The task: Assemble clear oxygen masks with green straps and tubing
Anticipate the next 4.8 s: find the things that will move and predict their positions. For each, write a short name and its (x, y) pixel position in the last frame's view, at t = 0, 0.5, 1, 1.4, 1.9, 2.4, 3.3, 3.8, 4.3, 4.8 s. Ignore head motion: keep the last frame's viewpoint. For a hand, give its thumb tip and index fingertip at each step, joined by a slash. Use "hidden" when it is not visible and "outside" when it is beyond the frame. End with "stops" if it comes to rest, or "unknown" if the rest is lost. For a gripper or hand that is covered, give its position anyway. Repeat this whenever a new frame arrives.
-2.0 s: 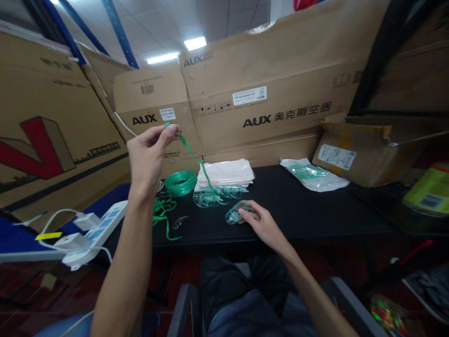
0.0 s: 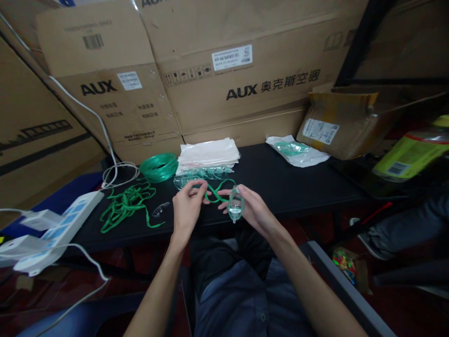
clear oxygen mask: (235, 204) (232, 208) (237, 204) (238, 191) (240, 189) (239, 190) (237, 193) (230, 196) (229, 197) (227, 199)
green elastic strap: (217, 193) (218, 190) (224, 185) (227, 195) (230, 197) (230, 200) (224, 187) (224, 189) (226, 190) (224, 195)
left hand: (208, 184)/(206, 184) (212, 186)/(211, 187) (225, 194)/(227, 189) (222, 192)/(223, 189) (230, 195)/(232, 192) (228, 194)/(229, 193) (226, 195)/(227, 197) (229, 195)/(231, 194) (235, 203)/(234, 191) (233, 204)/(230, 198)
right hand: (237, 187)/(231, 195) (235, 190)/(229, 199) (239, 187)/(234, 194) (242, 184)/(240, 185) (241, 189)/(243, 184) (237, 194)/(241, 186) (231, 203)/(239, 189) (235, 194)/(235, 192) (236, 197)/(234, 196) (236, 199)/(234, 199)

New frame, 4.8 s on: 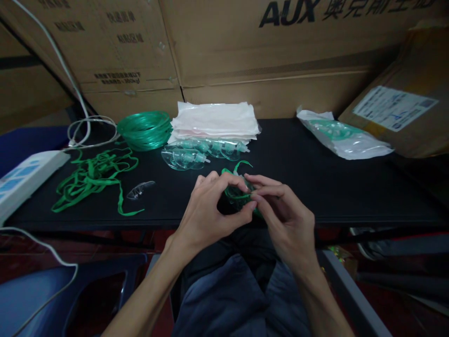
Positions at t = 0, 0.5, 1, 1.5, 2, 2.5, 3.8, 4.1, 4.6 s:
clear oxygen mask: (240, 195) (246, 190) (247, 193) (267, 176) (293, 179) (289, 177) (259, 174) (259, 175) (255, 172)
green elastic strap: (236, 187) (244, 193) (246, 190) (241, 183) (244, 185) (250, 182) (223, 221) (224, 221) (235, 225)
left hand: (248, 203)/(245, 193) (240, 200)/(241, 194) (241, 197)/(241, 192) (238, 187)/(236, 166) (222, 177)/(224, 173) (236, 167)/(245, 170) (242, 171)/(245, 175) (244, 173)/(247, 176) (251, 185)/(254, 172)
right hand: (256, 197)/(254, 198) (271, 191)/(273, 195) (268, 194)/(277, 183) (269, 189)/(272, 171) (295, 170)/(286, 165) (288, 178)/(279, 163) (258, 172)/(252, 175) (256, 174)/(251, 172) (256, 176)/(255, 166)

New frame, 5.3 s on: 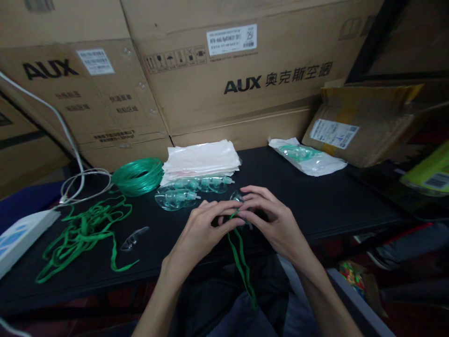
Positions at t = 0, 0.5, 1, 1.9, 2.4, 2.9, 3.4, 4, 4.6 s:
clear oxygen mask: (239, 204) (237, 208) (236, 208) (233, 205) (242, 197) (269, 188) (244, 202) (234, 213) (234, 216)
green elastic strap: (240, 257) (237, 255) (227, 256) (225, 243) (228, 239) (230, 199) (235, 225) (229, 248) (227, 250)
left hand: (242, 223)/(242, 206) (235, 218)/(237, 206) (233, 217)/(237, 205) (230, 213)/(231, 203) (234, 218)/(235, 199) (195, 199)/(210, 192) (227, 210)/(227, 194) (228, 214)/(235, 204) (228, 212)/(234, 207)
right hand: (242, 212)/(240, 214) (249, 206)/(248, 211) (240, 215)/(241, 207) (249, 202)/(253, 197) (240, 210)/(242, 194) (259, 191)/(271, 182) (246, 209)/(238, 190) (242, 214)/(229, 197) (242, 218)/(231, 205)

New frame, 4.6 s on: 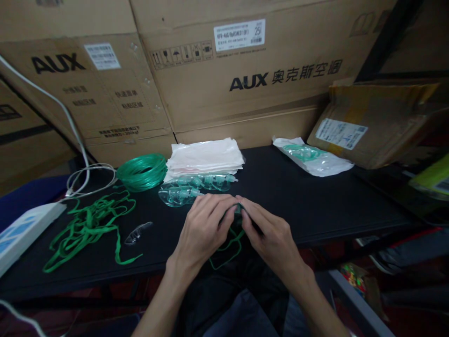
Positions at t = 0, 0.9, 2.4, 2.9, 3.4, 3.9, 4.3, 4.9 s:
clear oxygen mask: (237, 213) (235, 217) (257, 198) (258, 197) (258, 197) (268, 194) (304, 192) (360, 204)
green elastic strap: (230, 247) (225, 239) (223, 210) (223, 211) (226, 207) (230, 205) (271, 209) (367, 245)
coiled green tubing: hidden hidden hidden (148, 167) (136, 162) (84, 113) (156, 114) (250, 222)
left hand: (232, 209)/(238, 205) (232, 211)/(239, 206) (104, 236)/(111, 235) (159, 167)/(151, 166) (133, 151)/(134, 158) (68, 101)/(78, 105) (127, 85)/(144, 100) (244, 256)/(248, 240)
right hand: (245, 216)/(235, 203) (238, 225)/(229, 202) (254, 212)/(252, 184) (255, 212)/(252, 185) (253, 212)/(252, 185) (262, 207)/(264, 181) (323, 189)/(307, 184) (369, 182)/(346, 188)

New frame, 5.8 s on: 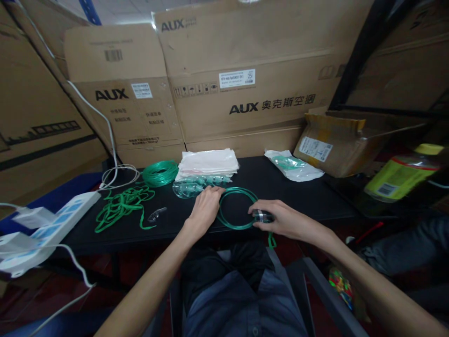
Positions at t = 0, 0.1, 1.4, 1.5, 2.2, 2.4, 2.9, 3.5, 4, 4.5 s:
clear oxygen mask: (262, 216) (263, 216) (259, 226) (259, 223) (252, 214) (252, 215) (264, 198) (262, 196) (258, 192) (288, 174)
green elastic strap: (271, 240) (272, 240) (265, 248) (264, 246) (263, 241) (263, 242) (257, 226) (251, 222) (267, 220) (265, 194)
coiled green tubing: (237, 208) (238, 208) (237, 213) (236, 212) (223, 208) stops
left hand: (215, 199)/(226, 192) (215, 199)/(226, 193) (219, 210)/(220, 209) (219, 215)/(221, 210) (237, 226)/(234, 222) (241, 220)/(237, 218) (239, 219)/(236, 216) (236, 216)/(236, 217) stops
right hand: (255, 225)/(248, 216) (255, 226)/(249, 215) (251, 234)/(246, 227) (251, 232)/(245, 224) (246, 224)/(240, 212) (246, 222)/(242, 212) (251, 193)/(252, 197) (250, 193)/(256, 183) (278, 195)/(250, 196) (281, 184)/(274, 174)

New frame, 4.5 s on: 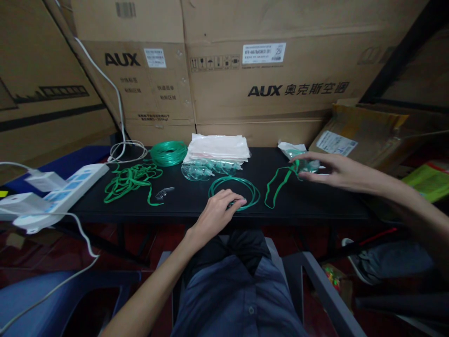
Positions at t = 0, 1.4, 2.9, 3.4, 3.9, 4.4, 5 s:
clear oxygen mask: (308, 166) (284, 143) (260, 194) (259, 197) (258, 197) (258, 200) (255, 201)
green elastic strap: (278, 184) (281, 166) (295, 217) (291, 226) (286, 225) (282, 226) (282, 228)
left hand: (244, 202)/(245, 204) (239, 198)/(240, 193) (241, 201)/(243, 198) (241, 203)/(242, 199) (241, 203)/(241, 200) (240, 202)/(241, 202) (242, 204)/(240, 205)
right hand: (299, 176)/(291, 165) (277, 146)/(275, 150) (252, 201)/(247, 197) (248, 201)/(247, 201) (248, 202)/(246, 201) (247, 205)/(245, 203) (245, 202)/(244, 207)

